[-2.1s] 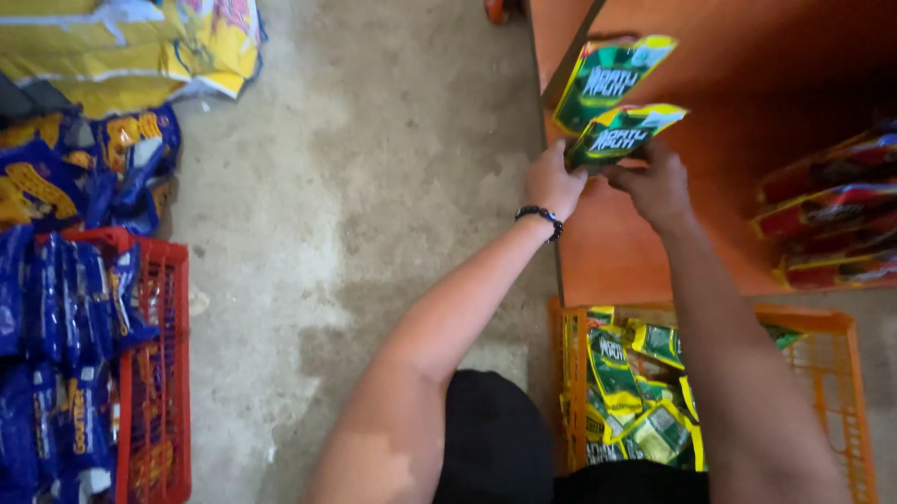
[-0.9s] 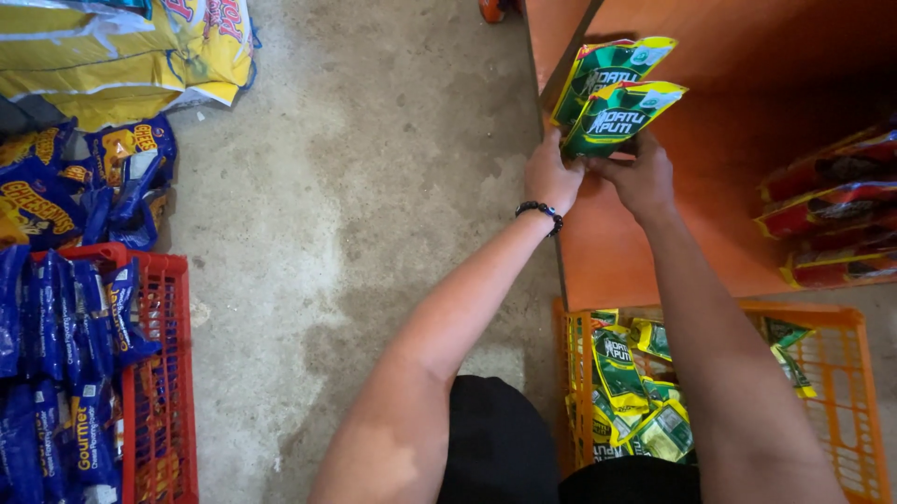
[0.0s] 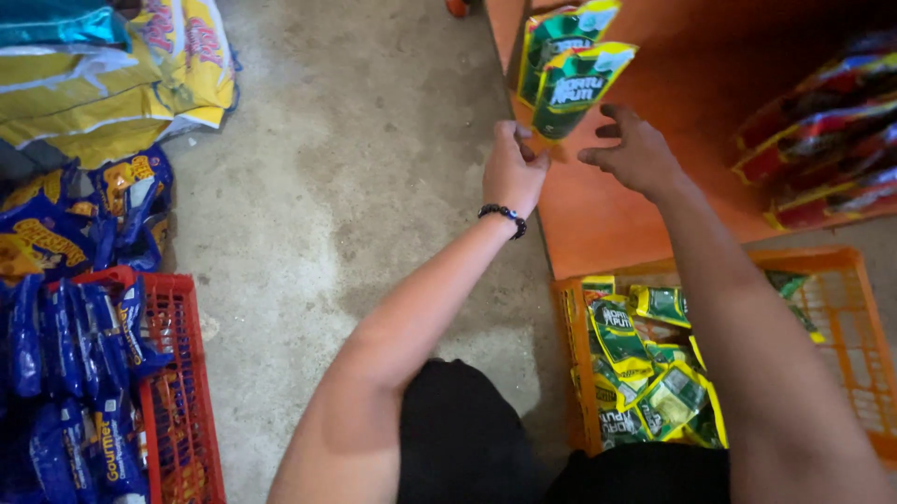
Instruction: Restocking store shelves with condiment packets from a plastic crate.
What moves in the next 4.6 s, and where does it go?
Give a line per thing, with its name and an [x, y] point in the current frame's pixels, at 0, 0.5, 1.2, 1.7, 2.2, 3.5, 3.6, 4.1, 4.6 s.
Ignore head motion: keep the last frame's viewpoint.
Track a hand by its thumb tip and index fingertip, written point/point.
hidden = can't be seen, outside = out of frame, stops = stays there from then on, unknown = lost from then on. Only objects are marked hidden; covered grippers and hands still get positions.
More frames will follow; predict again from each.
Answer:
green and yellow Datu Puti pouch: [619, 337] [619, 337] [618, 309] [634, 322] [666, 311] [715, 298] [716, 283] [786, 232] [688, 225]
left hand: [548, 151]/[523, 131] [602, 218]/[597, 198] [618, 339]/[609, 331] [633, 332]/[629, 307] [651, 302]/[653, 301] [715, 289]/[700, 292] [692, 278]/[661, 296] [647, 259]/[648, 215] [659, 252]/[649, 222]
right hand: [581, 153]/[608, 104] [609, 214]/[599, 198] [637, 360]/[639, 334] [647, 328]/[639, 314] [690, 319]/[690, 317] [753, 290]/[744, 295] [763, 284]/[759, 290] [826, 226]/[831, 230] [752, 209]/[748, 207]

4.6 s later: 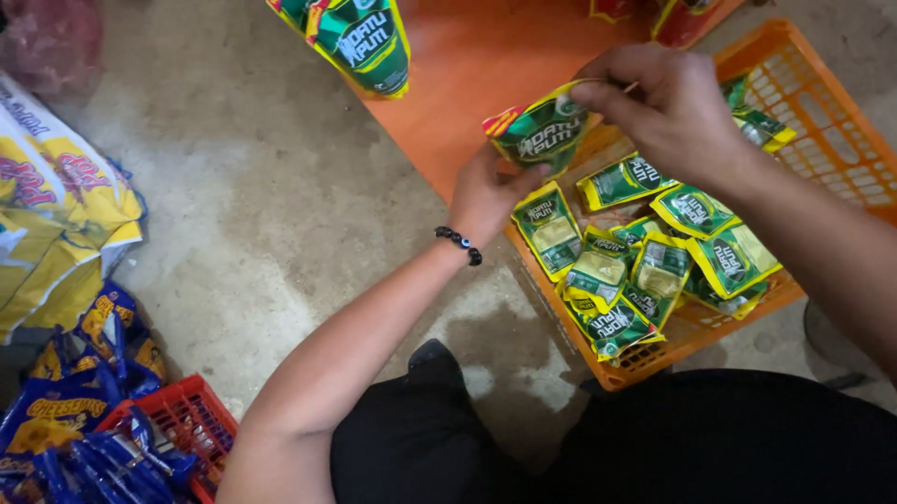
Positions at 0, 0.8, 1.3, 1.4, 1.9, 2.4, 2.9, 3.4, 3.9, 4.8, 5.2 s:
green and yellow Datu Puti pouch: [544, 136] [485, 120] [457, 104] [448, 100] [407, 84] [405, 76] [402, 75] [399, 77] stops
left hand: [545, 169]/[527, 142] [489, 159]/[460, 132] [468, 139]/[439, 114] [461, 135]/[434, 115] [427, 117]/[408, 98] [421, 109]/[402, 93] [417, 111]/[389, 89] [420, 111]/[387, 89] [422, 116]/[390, 100] [408, 105]/[382, 106] [413, 120]/[384, 117]
right hand: [579, 93]/[582, 88] [508, 158]/[506, 119] [481, 139]/[485, 102] [471, 133]/[477, 94] [433, 121]/[448, 74] [427, 111]/[440, 66] [427, 111]/[442, 75] [426, 114]/[440, 69] [437, 116]/[449, 65] [433, 120]/[430, 72] [457, 123]/[454, 85]

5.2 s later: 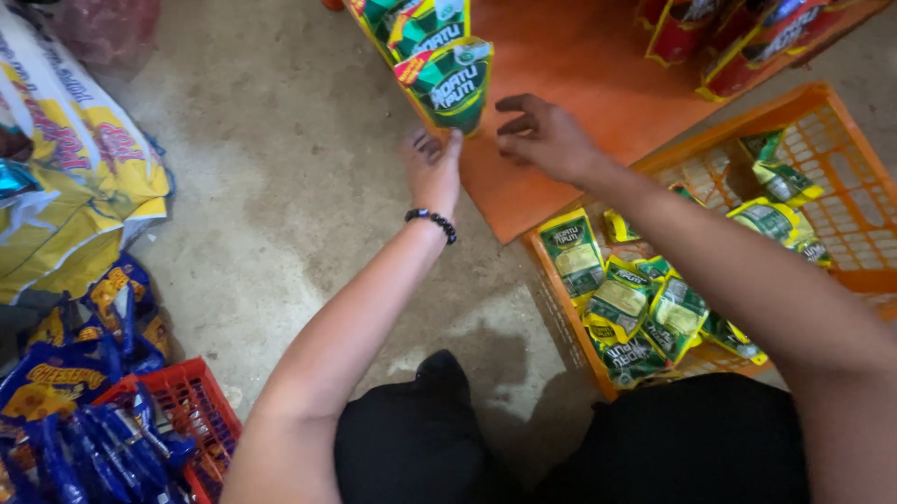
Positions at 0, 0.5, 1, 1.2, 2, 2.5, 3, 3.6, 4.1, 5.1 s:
green and yellow Datu Puti pouch: [761, 220] [761, 220] [768, 217] [793, 219] [619, 207] [592, 182] [595, 196] [590, 145] [582, 146] [493, 146]
left hand: [455, 134]/[426, 127] [574, 225]/[569, 229] [588, 238]/[583, 240] [592, 250]/[587, 245] [585, 190]/[613, 195] [567, 184]/[583, 184] [564, 187]/[584, 193] [586, 193]/[584, 171] [558, 187]/[546, 190] [489, 176]/[482, 162]
right hand: [502, 140]/[502, 105] [677, 236]/[669, 231] [673, 265]/[683, 255] [704, 248]/[696, 242] [629, 220]/[623, 175] [612, 209]/[615, 195] [591, 232]/[601, 203] [609, 211]/[604, 176] [561, 206]/[560, 176] [505, 172]/[512, 139]

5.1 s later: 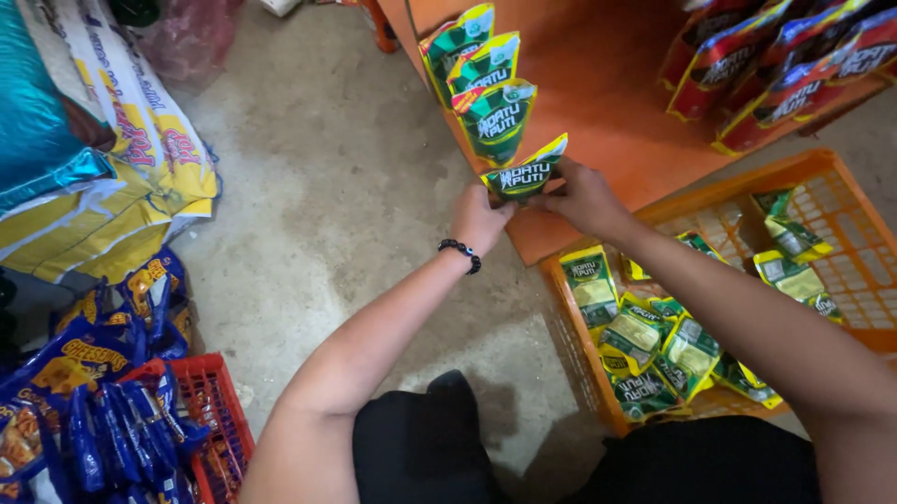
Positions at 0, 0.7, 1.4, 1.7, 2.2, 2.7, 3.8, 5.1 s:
green and yellow Datu Puti pouch: [527, 172] [517, 154] [507, 148] [494, 161] [502, 148] [508, 133] [540, 134] [540, 134]
green and yellow Datu Puti pouch: [632, 335] [632, 335] [632, 335] [632, 335] [632, 335] [632, 335] [632, 335] [786, 197]
left hand: [515, 204]/[509, 190] [507, 189]/[492, 177] [503, 191]/[481, 175] [494, 194]/[473, 166] [501, 185]/[477, 154] [505, 181]/[481, 147] [510, 194]/[476, 160] [741, 145]/[747, 151]
right hand: [532, 200]/[540, 171] [518, 187]/[529, 152] [511, 184]/[531, 139] [491, 166]/[519, 129] [511, 120]/[515, 120] [511, 126]/[531, 116] [665, 197]/[665, 188] [884, 219]/[838, 224]

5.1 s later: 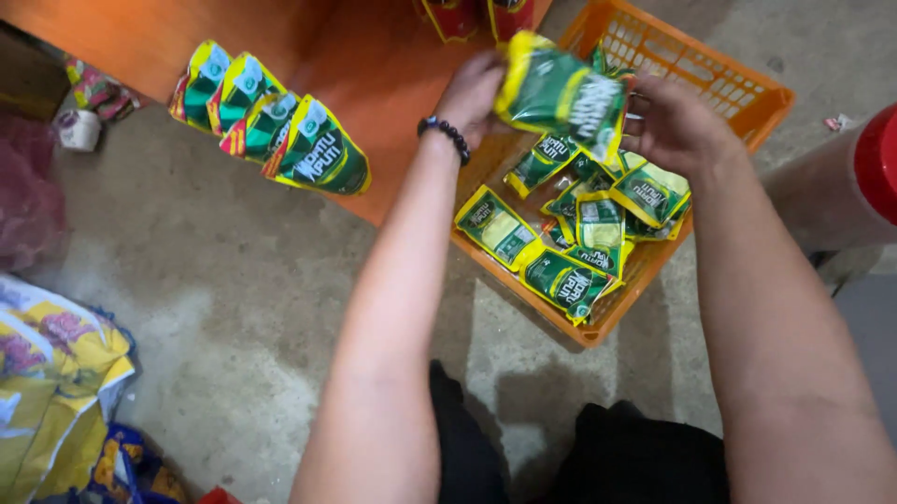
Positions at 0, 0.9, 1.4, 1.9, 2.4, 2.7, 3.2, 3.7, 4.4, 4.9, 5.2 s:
green and yellow Datu Puti pouch: [561, 95] [607, 117] [551, 60] [515, 51] [524, 48] [511, 64] [409, 172] [376, 211] [344, 219] [343, 218] [341, 199]
left hand: [512, 65]/[524, 65] [532, 122]/[538, 75] [513, 4]/[530, 5] [454, 8]/[474, 10] [490, 4]/[496, 11] [486, 18]/[495, 19] [397, 187]/[386, 222] [402, 248]/[391, 243] [387, 249]/[363, 233] [395, 247]/[347, 228] [390, 268]/[351, 245]
right hand: [656, 62]/[625, 88] [598, 52]/[603, 43] [638, 16]/[623, 30] [568, 68]/[572, 30] [581, 48]/[569, 16] [552, 66]/[545, 56] [448, 166]/[436, 154] [419, 236]/[403, 196] [389, 242]/[376, 203] [393, 242]/[382, 198] [429, 216]/[419, 179]

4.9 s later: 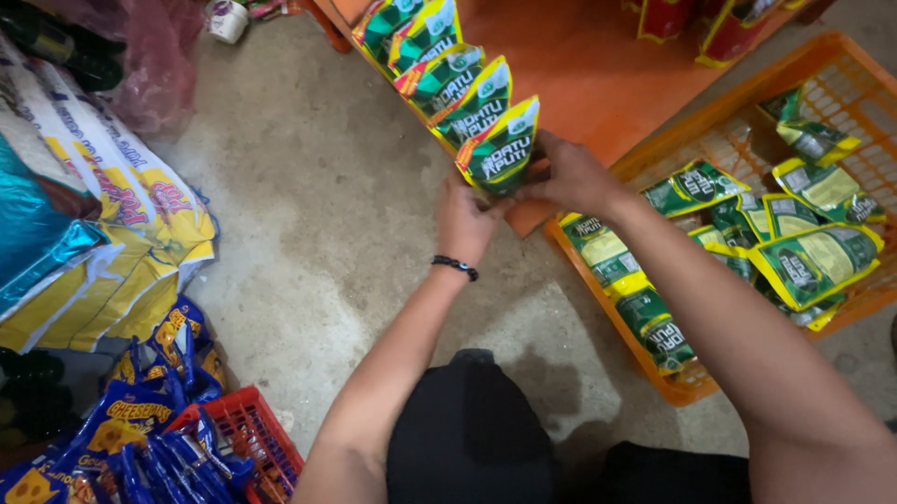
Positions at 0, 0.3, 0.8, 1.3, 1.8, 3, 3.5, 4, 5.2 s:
green and yellow Datu Puti pouch: [500, 151] [519, 129] stops
green and yellow Datu Puti pouch: [604, 253] [604, 253] [604, 253] [594, 229] [644, 222] [676, 170] [755, 174] [670, 232] [555, 179]
left hand: [513, 199]/[472, 165] [500, 218]/[467, 184] [560, 254]/[538, 245] [591, 257]/[576, 250] [639, 239]/[642, 212] [629, 176]/[639, 169] [651, 258]/[656, 203] [656, 285]/[663, 253] [559, 223]/[551, 203]
right hand: [519, 193]/[519, 144] [564, 176]/[564, 134] [644, 222]/[649, 205] [617, 256]/[626, 253] [655, 194]/[649, 210] [705, 175]/[710, 170] [719, 201]/[755, 158] [701, 208]/[702, 201] [571, 215]/[575, 176]

